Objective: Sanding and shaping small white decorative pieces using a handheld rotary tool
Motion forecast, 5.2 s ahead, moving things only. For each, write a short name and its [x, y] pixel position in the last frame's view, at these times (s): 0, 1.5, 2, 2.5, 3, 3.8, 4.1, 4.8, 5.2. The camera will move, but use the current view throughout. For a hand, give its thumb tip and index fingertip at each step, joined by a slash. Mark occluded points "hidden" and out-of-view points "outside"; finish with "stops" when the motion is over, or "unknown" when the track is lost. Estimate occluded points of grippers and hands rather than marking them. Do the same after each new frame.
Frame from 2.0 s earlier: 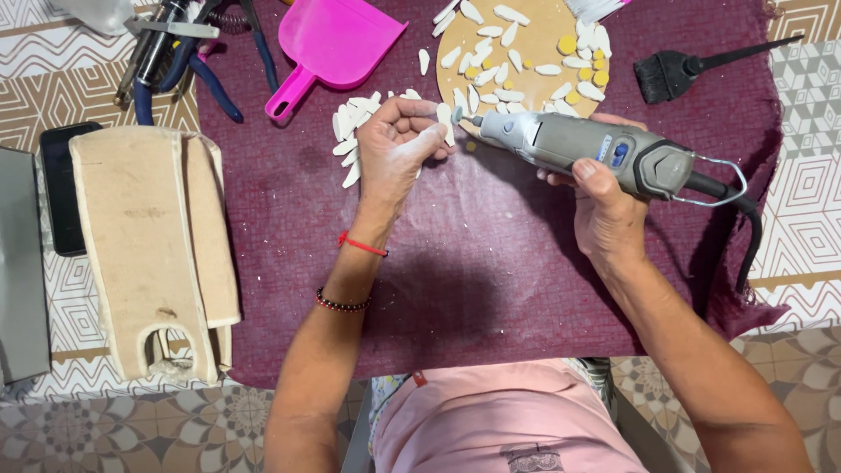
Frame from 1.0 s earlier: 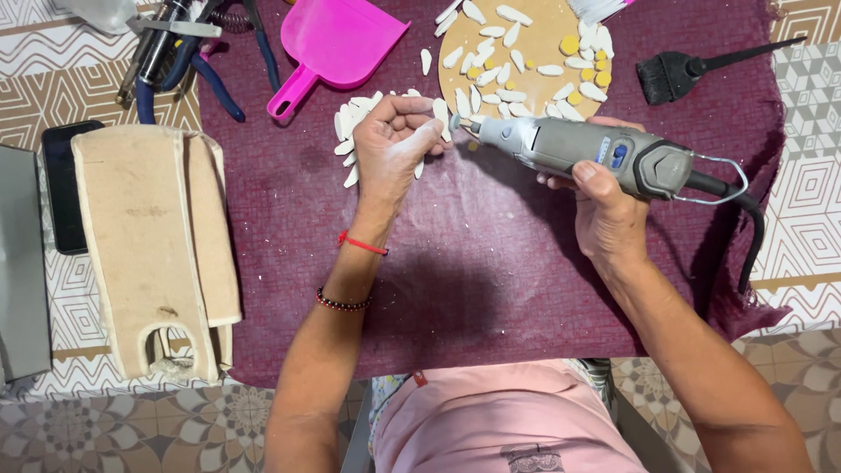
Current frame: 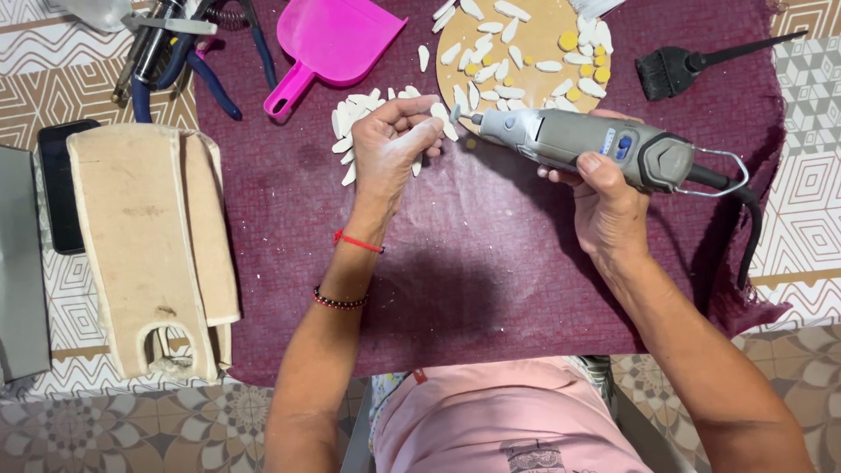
gray handheld rotary tool: [585, 143] [592, 137] [585, 139] [585, 141] [586, 141] [586, 137] [585, 137] [589, 155] [611, 121]
small white petal-shaped piece: [444, 121] [445, 122] [451, 126] [449, 124] [447, 121] [452, 126] [448, 121] [457, 110] [451, 103]
left hand: [441, 124]/[433, 101] [442, 124]/[435, 101] [449, 128]/[441, 105] [446, 126]/[439, 105] [441, 123]/[434, 102] [448, 128]/[442, 106] [444, 125]/[438, 103] [454, 123]/[444, 119] [450, 115]/[444, 110]
right hand: [585, 147]/[572, 147] [592, 141]/[578, 144] [582, 148]/[573, 140] [582, 153]/[571, 147] [581, 151]/[571, 147] [581, 152]/[574, 146] [577, 151]/[572, 147] [560, 181]/[627, 122] [639, 143]/[643, 108]

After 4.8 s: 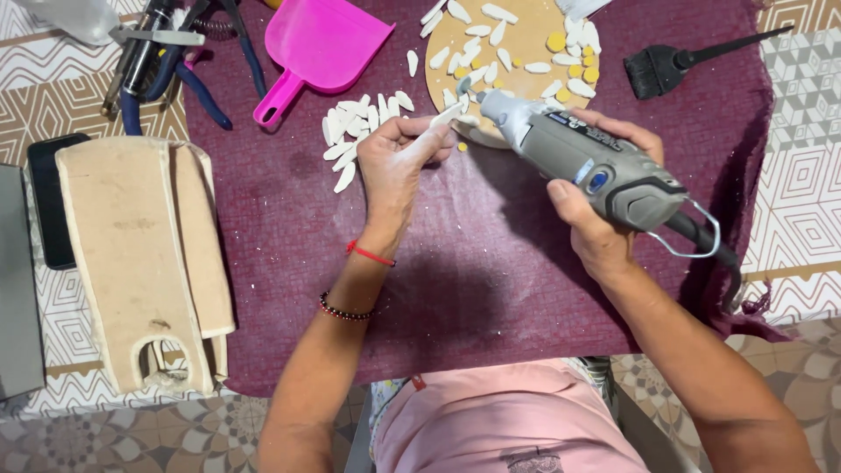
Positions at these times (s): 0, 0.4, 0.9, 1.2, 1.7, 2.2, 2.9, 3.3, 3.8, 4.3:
gray handheld rotary tool: [580, 156] [602, 121] [590, 98] [579, 120] [545, 179] [552, 166] [551, 175] [556, 176] [545, 183] [554, 179]
small white petal-shaped piece: [448, 114] [442, 108] [504, 196] [450, 131] [442, 131] stops
left hand: [445, 128]/[436, 123] [440, 120]/[435, 116] [501, 214]/[492, 193] [450, 140]/[442, 138] [442, 140]/[433, 129] stops
right hand: [552, 184]/[616, 123] [629, 143]/[633, 108] [627, 119]/[626, 69] [572, 132]/[622, 87] [521, 211]/[578, 158] [531, 192]/[581, 136] [527, 201]/[575, 149] [531, 201]/[578, 146] [524, 210]/[570, 155] [530, 204]/[577, 150]

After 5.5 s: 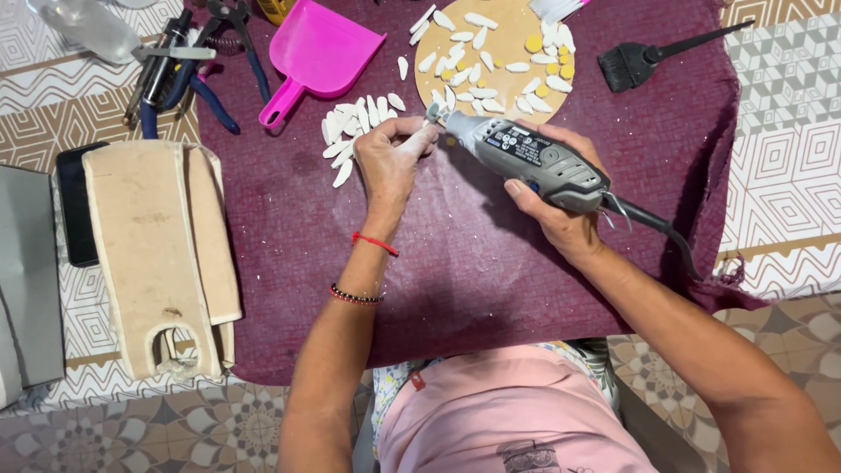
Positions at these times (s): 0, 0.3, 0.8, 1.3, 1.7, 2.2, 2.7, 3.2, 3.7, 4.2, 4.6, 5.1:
gray handheld rotary tool: [524, 158] [527, 155] [526, 158] [539, 144] [538, 146] [545, 140] [556, 135] [555, 137] [554, 141] [547, 148] stops
left hand: [433, 132]/[425, 121] [434, 132]/[428, 123] [434, 133]/[427, 122] [433, 134]/[426, 124] [432, 133]/[425, 125] [431, 133]/[425, 124] [417, 128]/[409, 124] [415, 123]/[406, 123] [428, 121]/[410, 98] [430, 129]/[403, 112] stops
right hand: [504, 184]/[545, 130] [508, 180]/[547, 126] [508, 184]/[547, 127] [517, 168]/[562, 115] [517, 169]/[561, 115] [528, 163]/[574, 111] [536, 151]/[584, 99] [537, 156]/[579, 105] [533, 164]/[581, 104] [530, 171]/[572, 114] [521, 172]/[561, 114] [522, 172]/[563, 113]

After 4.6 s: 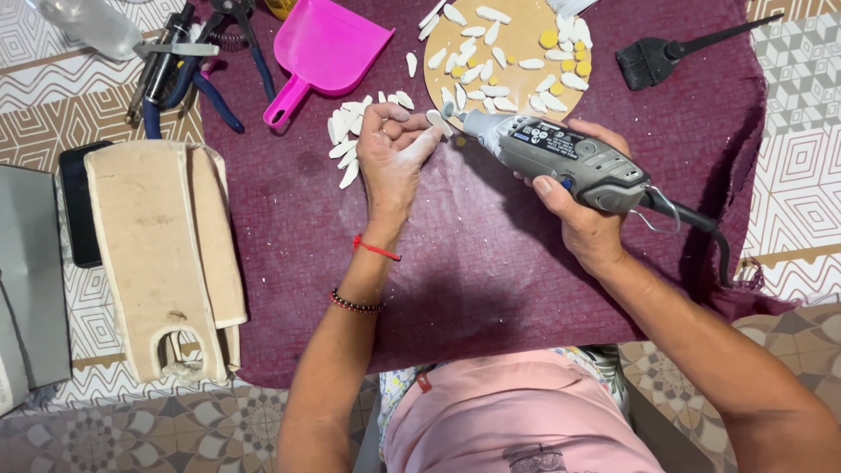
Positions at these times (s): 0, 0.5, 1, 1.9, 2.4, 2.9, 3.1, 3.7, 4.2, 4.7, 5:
gray handheld rotary tool: [555, 156] [555, 156] [557, 156] [560, 153] [561, 153] [561, 153] [562, 151] [587, 137] [565, 149] stops
left hand: [438, 131]/[406, 116] [438, 133]/[408, 116] [440, 134]/[412, 116] [440, 132]/[412, 115] [440, 133]/[413, 116] [443, 135]/[416, 118] [444, 135]/[418, 117] [439, 123]/[439, 113] [439, 123]/[435, 119] stops
right hand: [534, 178]/[577, 117] [535, 179]/[579, 117] [537, 177]/[579, 116] [541, 173]/[581, 112] [542, 171]/[581, 109] [543, 172]/[582, 110] [544, 171]/[585, 109] [578, 152]/[613, 97] [553, 170]/[589, 107] [555, 163]/[591, 105] [550, 168]/[586, 107]

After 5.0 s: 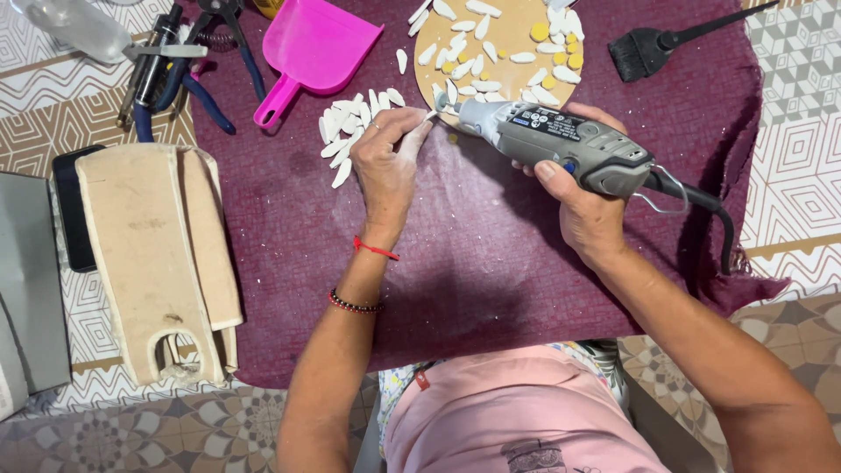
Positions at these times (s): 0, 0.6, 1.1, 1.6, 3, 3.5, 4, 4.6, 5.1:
gray handheld rotary tool: [553, 143] [549, 146] [552, 144] [564, 133] [540, 161] [535, 166] [542, 159] [544, 156] [547, 151]
left hand: [429, 121]/[427, 118] [429, 121]/[427, 118] [430, 121]/[429, 119] [422, 122]/[423, 109] [424, 122]/[410, 128] stops
right hand: [539, 164]/[575, 100] [529, 169]/[570, 101] [532, 166]/[573, 97] [544, 151]/[587, 90] [520, 191]/[564, 130] [516, 197]/[556, 137] [519, 189]/[562, 130] [527, 187]/[568, 126] [528, 178]/[571, 117]

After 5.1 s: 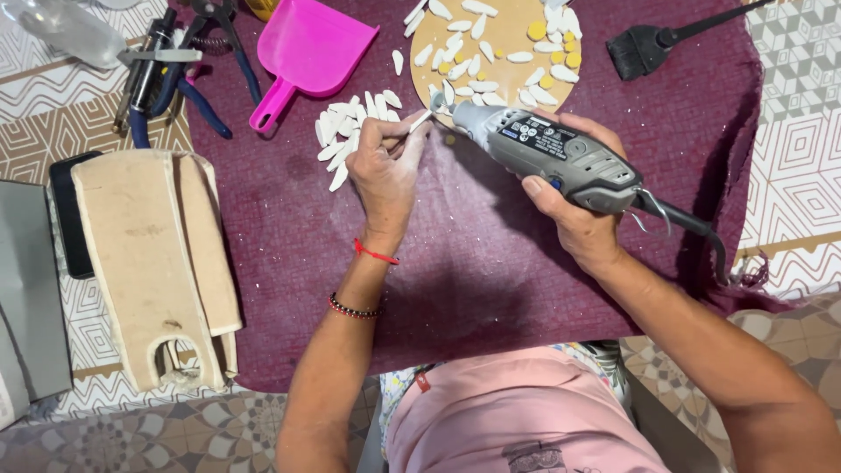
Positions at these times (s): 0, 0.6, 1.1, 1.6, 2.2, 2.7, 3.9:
gray handheld rotary tool: [545, 152] [536, 163] [534, 165] [544, 156] [545, 156] [558, 152] [549, 152]
left hand: [428, 124]/[407, 126] [424, 127]/[408, 128] [417, 135]/[366, 82] [425, 126]/[365, 82] [422, 127]/[389, 98] [422, 127]/[362, 84] [432, 126]/[373, 90]
right hand: [527, 180]/[570, 117] [520, 195]/[558, 130] [521, 198]/[550, 133] [530, 186]/[565, 124] [530, 189]/[563, 124] [543, 183]/[579, 119] [538, 183]/[567, 118]

